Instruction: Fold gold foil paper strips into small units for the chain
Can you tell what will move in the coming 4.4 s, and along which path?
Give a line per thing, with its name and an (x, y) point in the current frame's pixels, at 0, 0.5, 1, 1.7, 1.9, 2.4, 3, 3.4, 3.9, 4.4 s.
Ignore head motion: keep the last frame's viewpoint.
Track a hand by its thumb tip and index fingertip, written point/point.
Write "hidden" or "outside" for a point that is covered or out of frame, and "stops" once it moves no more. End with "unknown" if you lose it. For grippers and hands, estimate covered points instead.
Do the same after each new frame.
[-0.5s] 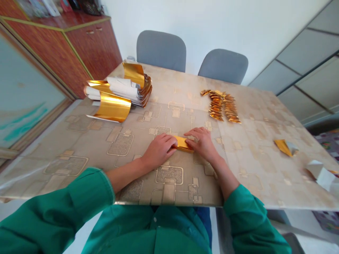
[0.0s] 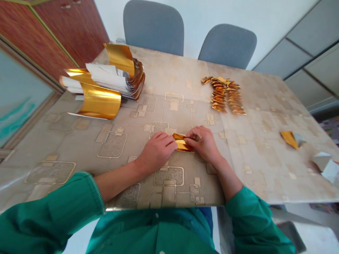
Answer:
small gold foil sheet with white backing: (182, 143) (182, 141) (185, 141) (185, 144) (185, 145) (185, 146) (186, 146) (185, 146) (185, 149) (183, 149)
left hand: (176, 147)/(174, 149) (177, 161)/(179, 152) (178, 163)/(179, 153) (176, 157)/(174, 156) (180, 156)/(182, 148) (180, 164)/(182, 151) (176, 156)/(177, 149) (176, 157)/(177, 149) (176, 158)/(177, 149) (178, 155)/(182, 143)
right hand: (185, 138)/(188, 140) (187, 139)/(187, 138) (188, 144)/(188, 146) (194, 152)/(186, 148) (193, 154)/(185, 148) (192, 159)/(192, 146) (197, 146)/(195, 146) (186, 138)/(185, 133) (187, 142)/(188, 145) (190, 147)/(184, 146)

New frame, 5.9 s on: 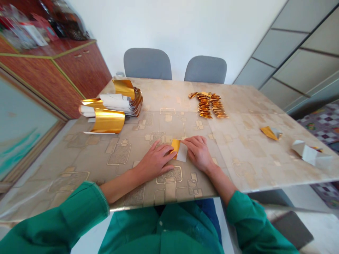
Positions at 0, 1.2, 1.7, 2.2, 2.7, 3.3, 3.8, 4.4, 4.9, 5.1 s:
left hand: (173, 166)/(177, 154) (179, 163)/(178, 157) (176, 160)/(177, 158) (177, 152)/(176, 154) (178, 155)/(178, 156) (177, 152)/(175, 153) (178, 151)/(175, 153) (178, 152)/(173, 153) (173, 152)/(171, 150) (174, 150)/(171, 147)
right hand: (189, 148)/(179, 143) (181, 159)/(180, 159) (180, 158)/(180, 158) (181, 157)/(181, 157) (182, 158)/(182, 159) (183, 155)/(183, 159) (183, 154)/(184, 158) (181, 155)/(180, 155) stops

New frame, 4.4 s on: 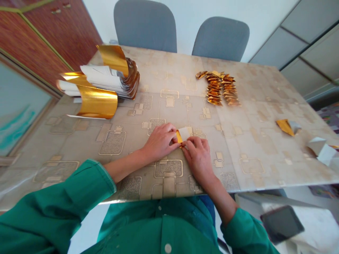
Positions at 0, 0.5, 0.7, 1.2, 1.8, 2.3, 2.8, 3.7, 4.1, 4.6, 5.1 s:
left hand: (179, 143)/(174, 144) (174, 143)/(171, 140) (175, 141)/(172, 137) (176, 152)/(181, 147) (169, 152)/(180, 148) (166, 149)/(175, 146) (167, 149)/(175, 146) (174, 151)/(182, 148) (172, 149)/(180, 147) (175, 147)/(179, 144) (178, 137)/(175, 138)
right hand: (183, 147)/(182, 146) (184, 147)/(183, 145) (184, 147)/(182, 145) (184, 146)/(184, 144) (186, 146)/(185, 144) (184, 147)/(180, 145) (191, 153)/(181, 147) (189, 145)/(183, 140) (185, 146)/(183, 146) (187, 151)/(182, 149) (182, 145)/(183, 141)

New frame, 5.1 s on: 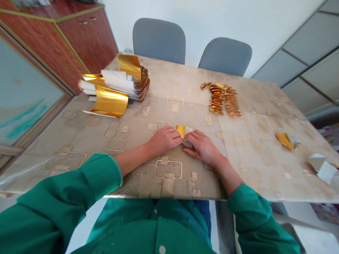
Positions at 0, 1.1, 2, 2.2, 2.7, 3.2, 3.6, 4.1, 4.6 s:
left hand: (181, 140)/(178, 141) (179, 150)/(181, 147) (179, 149)/(184, 146) (179, 149)/(183, 146) (179, 149)/(183, 146) (176, 141)/(177, 140) (175, 141)/(177, 139) (176, 143)/(178, 137) (177, 145)/(179, 136)
right hand: (183, 148)/(184, 145) (184, 140)/(187, 141) (189, 137)/(192, 124) (191, 137)/(192, 124) (193, 137)/(192, 125) (187, 141)/(184, 138) (190, 139)/(186, 137) (185, 144)/(182, 138) (185, 141)/(181, 137)

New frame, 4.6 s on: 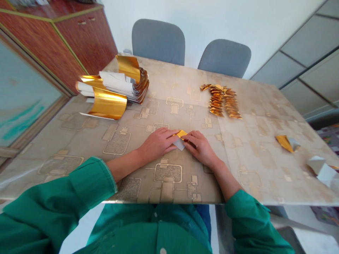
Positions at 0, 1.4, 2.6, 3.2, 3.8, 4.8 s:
left hand: (176, 147)/(178, 139) (178, 146)/(174, 146) (176, 145)/(172, 144) (176, 145)/(174, 144) (175, 150)/(178, 149) (176, 150)/(176, 146)
right hand: (184, 144)/(180, 140) (182, 145)/(184, 148) (183, 151)/(181, 153) (184, 153)/(178, 152) (185, 153)/(179, 152) (186, 147)/(180, 147)

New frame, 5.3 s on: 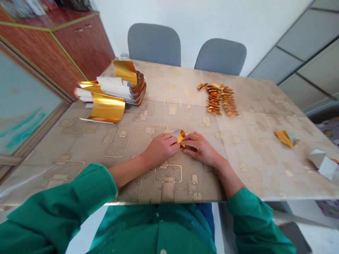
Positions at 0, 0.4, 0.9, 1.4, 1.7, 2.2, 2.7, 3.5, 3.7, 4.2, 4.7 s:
left hand: (179, 147)/(175, 148) (178, 144)/(176, 145) (173, 149)/(176, 148) (173, 151)/(176, 149) stops
right hand: (183, 150)/(178, 147) (184, 147)/(179, 145) (183, 148)/(179, 148) (180, 144)/(180, 144) (181, 143)/(181, 144) (180, 143)/(181, 144) (183, 142)/(183, 144) (185, 141)/(185, 143) (184, 142)/(185, 144) (181, 144)/(184, 146) (191, 137)/(190, 137)

